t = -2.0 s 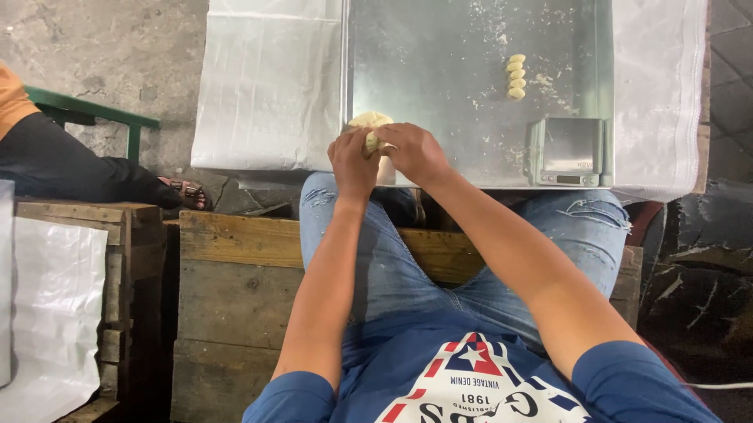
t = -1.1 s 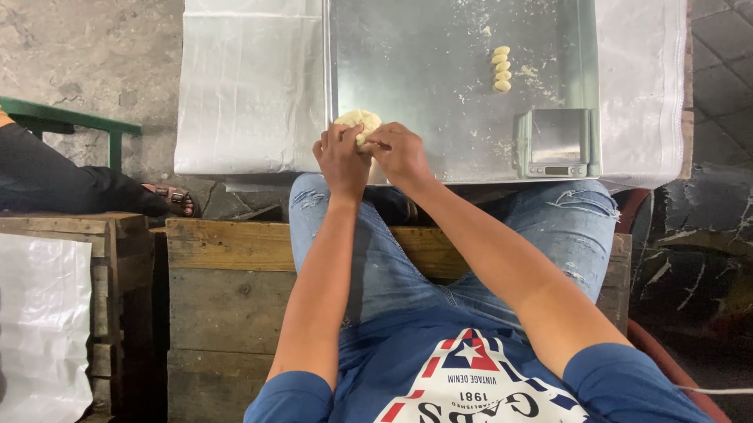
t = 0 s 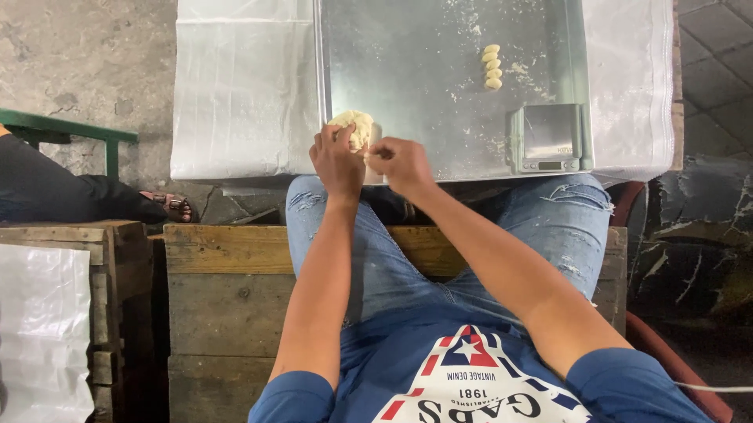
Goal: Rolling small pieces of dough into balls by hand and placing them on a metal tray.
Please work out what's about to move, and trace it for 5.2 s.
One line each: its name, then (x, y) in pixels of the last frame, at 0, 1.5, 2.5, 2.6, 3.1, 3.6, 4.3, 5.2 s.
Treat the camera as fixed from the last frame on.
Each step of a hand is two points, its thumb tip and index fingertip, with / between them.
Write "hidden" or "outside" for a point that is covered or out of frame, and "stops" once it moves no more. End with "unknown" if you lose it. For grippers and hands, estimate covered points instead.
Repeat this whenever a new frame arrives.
small dough piece: (368, 153) (460, 132) (546, 130) (546, 130) (487, 146) (428, 163) hidden hidden
left hand: (360, 144)/(352, 128) (399, 157)/(369, 126) (373, 142)/(353, 120) (374, 142)/(352, 120) (416, 161)/(397, 130) (431, 171)/(428, 148) (410, 161)/(408, 127) (376, 139)/(446, 130)
right hand: (369, 158)/(370, 153) (463, 129)/(458, 125) (572, 112)/(574, 102) (556, 124)/(561, 117) (487, 141)/(483, 138) (427, 157)/(430, 162) (420, 167)/(416, 163) (382, 239)/(374, 126)

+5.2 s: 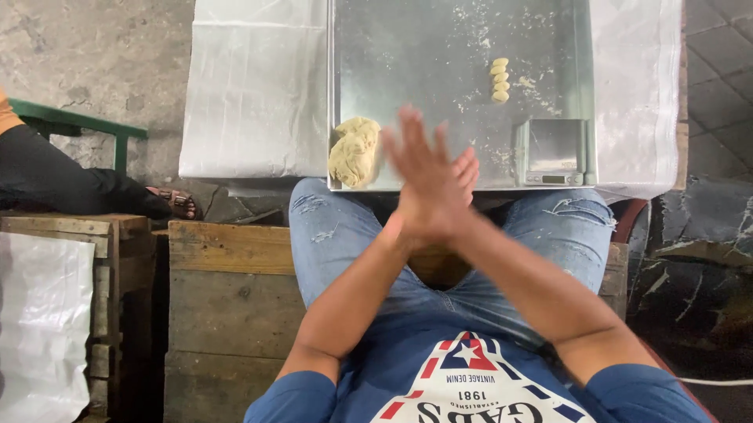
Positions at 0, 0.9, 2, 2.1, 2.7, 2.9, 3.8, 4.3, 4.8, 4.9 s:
left hand: (384, 146)/(453, 141) (395, 139)/(471, 135) (387, 137)/(464, 129) (413, 179)/(463, 136) (401, 160)/(470, 123) (381, 122)/(460, 104) (385, 134)/(472, 131) (400, 136)/(480, 128) (403, 135)/(476, 119) (420, 179)/(472, 126)
right hand: (386, 245)/(383, 134) (395, 283)/(386, 157) (415, 240)/(414, 134) (440, 190)/(453, 116) (390, 285)/(390, 164) (419, 243)/(431, 129) (419, 255)/(422, 139) (433, 240)/(441, 126) (430, 239)/(438, 119) (444, 193)/(462, 107)

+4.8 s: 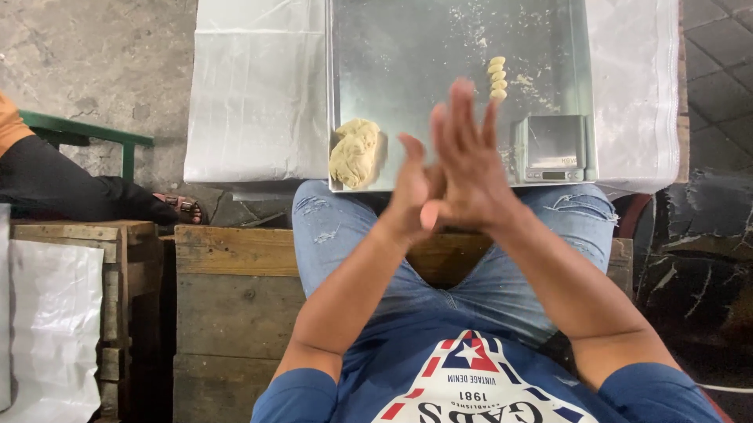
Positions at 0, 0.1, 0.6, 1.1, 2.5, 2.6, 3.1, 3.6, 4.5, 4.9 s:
left hand: (398, 135)/(471, 118) (415, 177)/(466, 124) (412, 142)/(498, 142) (421, 151)/(485, 132) (416, 142)/(483, 123) (401, 136)/(473, 111) (400, 156)/(406, 89) (385, 139)/(424, 92) (391, 210)/(425, 131) (399, 139)/(467, 121)
right hand: (427, 236)/(432, 119) (439, 190)/(454, 106) (423, 235)/(436, 93) (420, 255)/(431, 110) (422, 276)/(416, 132) (408, 290)/(400, 157) (505, 166)/(471, 70) (454, 211)/(456, 96) (421, 250)/(428, 136) (417, 253)/(417, 126)

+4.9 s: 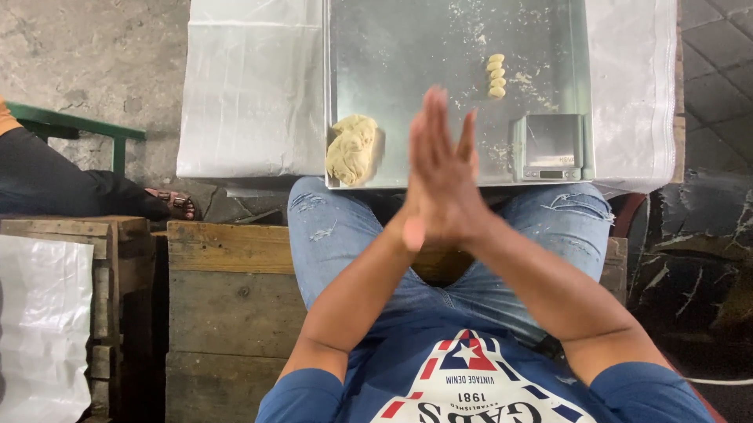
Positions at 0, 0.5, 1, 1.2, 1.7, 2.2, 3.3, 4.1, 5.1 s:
left hand: (397, 136)/(466, 118) (408, 128)/(475, 115) (389, 124)/(456, 101) (402, 136)/(468, 103) (399, 137)/(472, 113) (411, 144)/(468, 108) (395, 133)/(461, 102) (433, 142)/(470, 111) (405, 201)/(399, 87)
right hand: (416, 252)/(416, 123) (402, 265)/(412, 134) (409, 271)/(411, 149) (443, 207)/(461, 84) (451, 196)/(466, 71) (452, 206)/(462, 75) (406, 273)/(410, 138) (443, 248)/(442, 98) (545, 153)/(491, 44)

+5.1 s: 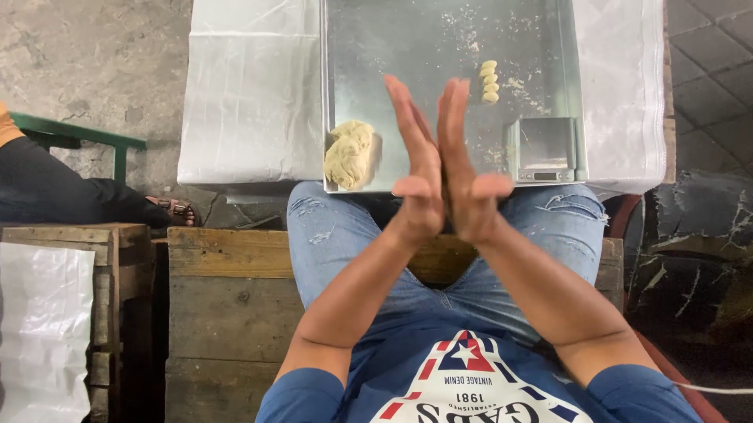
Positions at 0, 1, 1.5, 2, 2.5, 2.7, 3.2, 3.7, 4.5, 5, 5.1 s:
small dough piece: hidden (432, 179) (429, 179) (400, 181) (485, 109) stops
small dough piece: hidden hidden hidden hidden hidden hidden hidden hidden (378, 146) (422, 136) (436, 130)
left hand: (400, 195)/(394, 88) (385, 128)/(442, 107) (399, 134)/(445, 114) (369, 149)/(400, 121) (369, 139)/(346, 118) (376, 154)/(337, 128) (370, 161)/(345, 133) (360, 159)/(352, 138) stops
right hand: (532, 149)/(481, 47) (530, 146)/(483, 64) (535, 160)/(487, 78) (400, 197)/(401, 169) (487, 116)/(489, 109) (492, 112)/(496, 105) (481, 114)/(481, 99) (359, 156)/(355, 141) (374, 156)/(376, 149) (429, 134)/(425, 127) (440, 128)/(434, 122)

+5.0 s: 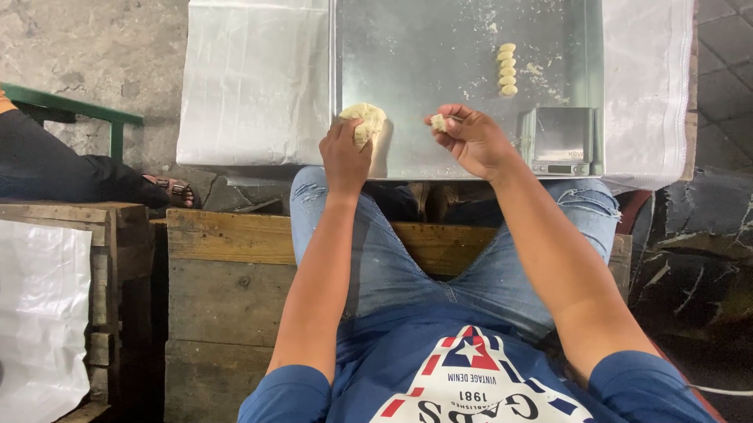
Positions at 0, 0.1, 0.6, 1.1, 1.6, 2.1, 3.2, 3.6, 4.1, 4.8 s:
small dough piece: (438, 122) (452, 116) (553, 80) (593, 99) (609, 101) (601, 96) (582, 120) (572, 129) (561, 139) (500, 134)
large dough lump: (364, 127) (363, 127) (363, 125) (362, 127) (361, 127) (363, 126) (362, 127) (361, 127) (361, 127) (356, 141)
left hand: (368, 141)/(362, 121) (368, 141)/(361, 121) (369, 140)/(362, 121) (369, 141)/(360, 120) (369, 140)/(360, 120) (370, 140)/(360, 120) (370, 139)/(360, 120) (369, 140)/(359, 120) (369, 139)/(359, 120) (428, 160)/(428, 137)
right hand: (446, 120)/(441, 113) (457, 114)/(451, 107) (559, 82)/(554, 70) (603, 87)/(592, 91) (622, 93)/(599, 99) (592, 102)/(604, 80) (589, 113)/(574, 116) (579, 124)/(572, 116) (596, 117)/(601, 106) (503, 133)/(502, 124)

